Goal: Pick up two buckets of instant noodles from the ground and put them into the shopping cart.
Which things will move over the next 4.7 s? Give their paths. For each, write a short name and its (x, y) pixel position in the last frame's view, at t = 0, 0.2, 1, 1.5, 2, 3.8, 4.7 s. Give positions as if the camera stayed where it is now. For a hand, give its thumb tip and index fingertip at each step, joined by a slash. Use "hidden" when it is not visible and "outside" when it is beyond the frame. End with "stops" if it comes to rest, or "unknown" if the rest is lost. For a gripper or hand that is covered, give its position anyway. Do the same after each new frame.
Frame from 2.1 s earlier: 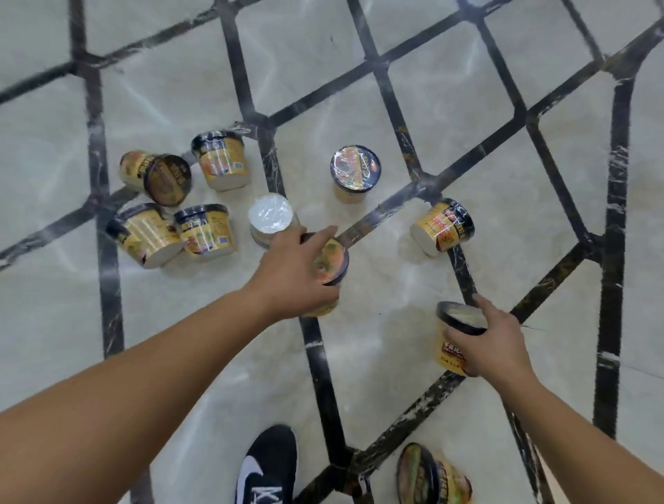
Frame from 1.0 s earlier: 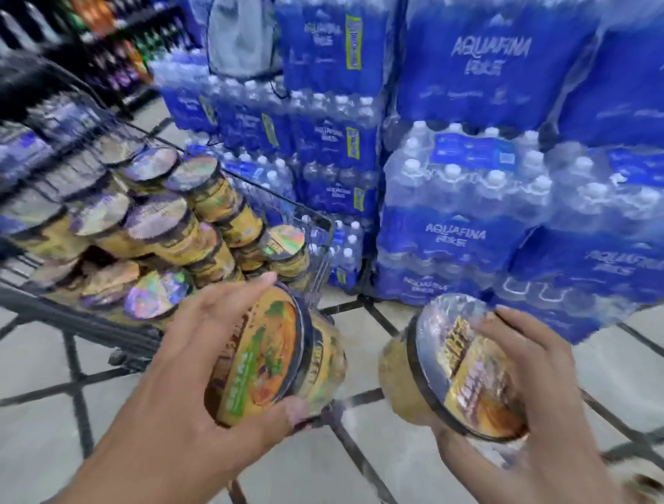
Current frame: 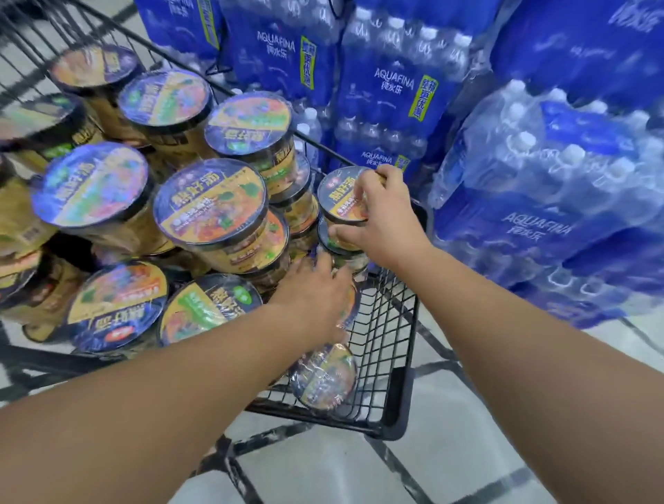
yellow noodle bucket with dark lid: outside outside outside outside outside outside (247, 317)
yellow noodle bucket with dark lid: outside outside outside outside outside outside (335, 258)
left hand: (347, 339)/(339, 274) (356, 336)/(335, 279) outside outside outside unknown
right hand: (330, 232)/(360, 201) (346, 229)/(370, 188) outside outside outside outside (330, 275)/(355, 238)

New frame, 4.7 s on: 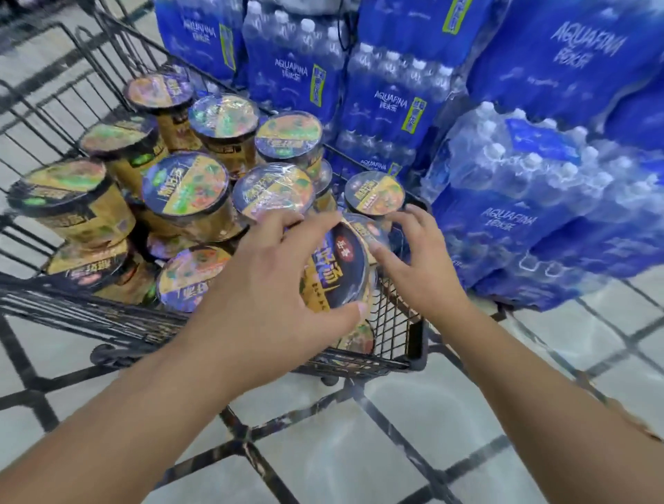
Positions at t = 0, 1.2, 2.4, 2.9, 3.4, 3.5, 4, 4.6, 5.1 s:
yellow noodle bucket with dark lid: (334, 266) hidden hidden hidden hidden hidden hidden (389, 324) (389, 324)
yellow noodle bucket with dark lid: (368, 237) hidden hidden hidden hidden hidden (352, 245) stops
yellow noodle bucket with dark lid: (593, 418) (593, 418) (593, 418) (600, 429) outside outside outside (375, 287) (361, 299)
yellow noodle bucket with dark lid: (652, 453) (652, 453) (652, 453) (655, 460) outside outside outside (448, 204) (375, 160)
left hand: (365, 315)/(347, 212) (590, 416)/(542, 370) (656, 434)/(637, 412) (626, 427)/(594, 406) outside outside outside (404, 320)/(365, 271) (385, 327)/(351, 281)
right hand: (372, 246)/(385, 221) (598, 420)/(601, 387) outside (663, 437)/outside outside outside outside (431, 245)/(448, 180) (359, 176)/(376, 135)

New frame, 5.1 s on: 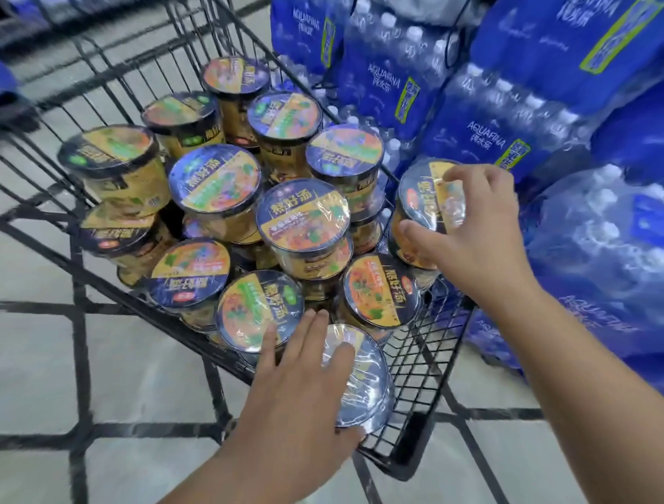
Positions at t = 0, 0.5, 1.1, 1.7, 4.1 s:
yellow noodle bucket with dark lid: (353, 374) (371, 387) stops
yellow noodle bucket with dark lid: outside outside outside outside (60, 280)
yellow noodle bucket with white base: outside outside outside outside (362, 429)
left hand: (371, 418)/(351, 345) (418, 456)/(401, 383) outside outside (145, 352)/(77, 187)
right hand: (404, 225)/(441, 180) (475, 272)/(518, 217) outside outside (323, 501)/(341, 372)

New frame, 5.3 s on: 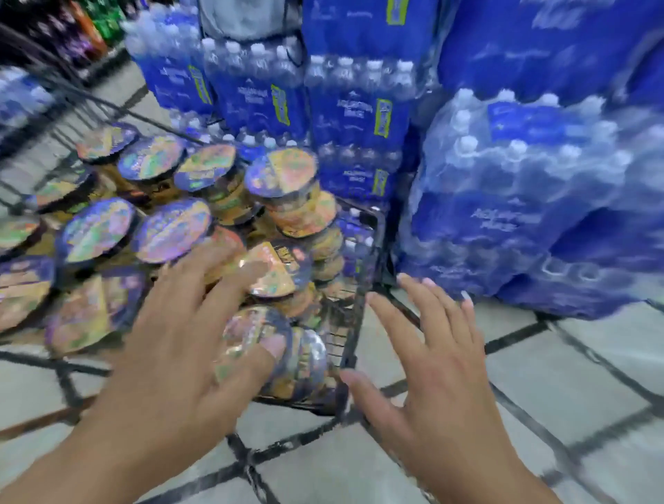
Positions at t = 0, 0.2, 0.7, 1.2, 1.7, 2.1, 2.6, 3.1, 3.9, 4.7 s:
yellow noodle bucket with orange and black lid: outside outside outside outside outside outside outside hidden (173, 307) (87, 306)
yellow noodle bucket with colorful lid: outside outside outside outside outside outside outside hidden (248, 228) (210, 207)
left hand: (272, 337)/(267, 270) (647, 492)/(601, 395) outside outside outside outside outside unknown
right hand: (347, 374)/(367, 303) (662, 482)/outside outside outside outside outside outside unknown

